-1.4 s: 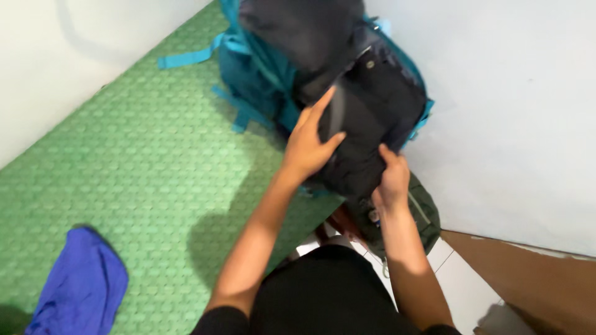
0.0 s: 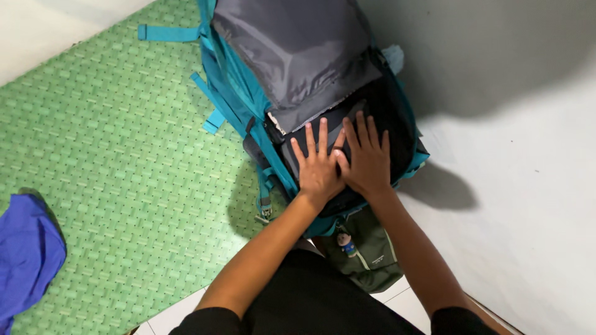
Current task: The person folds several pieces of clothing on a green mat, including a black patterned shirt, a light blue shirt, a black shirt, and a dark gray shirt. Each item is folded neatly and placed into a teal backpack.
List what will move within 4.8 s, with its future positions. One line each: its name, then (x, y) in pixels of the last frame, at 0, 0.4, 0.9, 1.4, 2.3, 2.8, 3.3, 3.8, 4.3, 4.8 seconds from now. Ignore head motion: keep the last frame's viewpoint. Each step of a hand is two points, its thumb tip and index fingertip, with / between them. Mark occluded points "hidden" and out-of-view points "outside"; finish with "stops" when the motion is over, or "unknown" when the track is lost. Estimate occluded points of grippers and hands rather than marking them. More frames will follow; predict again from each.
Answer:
folded dark gray shirt: (337, 149) (330, 147) (347, 143) (344, 138) (357, 106) stops
light blue and purple hooded shirt: (28, 256) (28, 256) (28, 256) (28, 256) (28, 256) (61, 255) (92, 223) (73, 237) (118, 218) (99, 229)
left hand: (339, 159)/(341, 126) (350, 198)/(334, 149) (327, 226)/(320, 202) (322, 219)/(324, 215) outside outside outside (8, 332)/outside (25, 333)/outside (34, 316)/(13, 314)
right hand: (335, 155)/(347, 121) (329, 153)/(343, 119) (342, 204)/(340, 189) (334, 194)/(340, 181) (71, 324)/(79, 315) (38, 328)/(20, 325) (64, 259)/(68, 251) (32, 314)/outside (76, 251)/(73, 245) (56, 303)/(13, 296)

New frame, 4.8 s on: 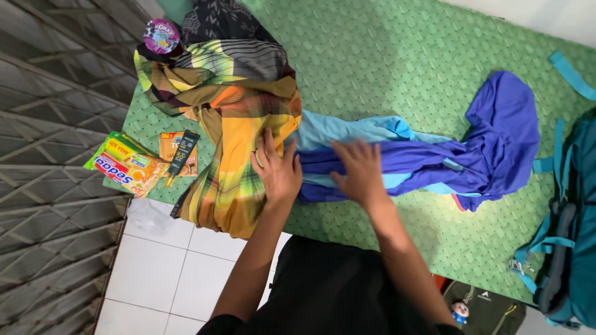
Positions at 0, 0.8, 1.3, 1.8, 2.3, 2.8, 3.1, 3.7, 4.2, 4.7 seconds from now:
light blue and purple hooded shirt: (400, 163) (412, 198) (440, 228) (429, 221) (423, 263) (393, 330) outside outside (417, 287) (411, 204)
left hand: (298, 158)/(293, 142) (372, 175)/(378, 165) (474, 225)/(456, 214) (428, 207)/(428, 207) (419, 296)/(408, 270) (333, 326)/(330, 327) outside outside (374, 274)/(374, 274) (422, 126)/(409, 126)
right hand: (338, 175)/(337, 145) (470, 234)/(479, 231) (482, 241)/(480, 239) (500, 235)/(494, 225) (477, 301)/(503, 290) outside outside outside (552, 329)/(544, 321) (557, 200)/(549, 201)

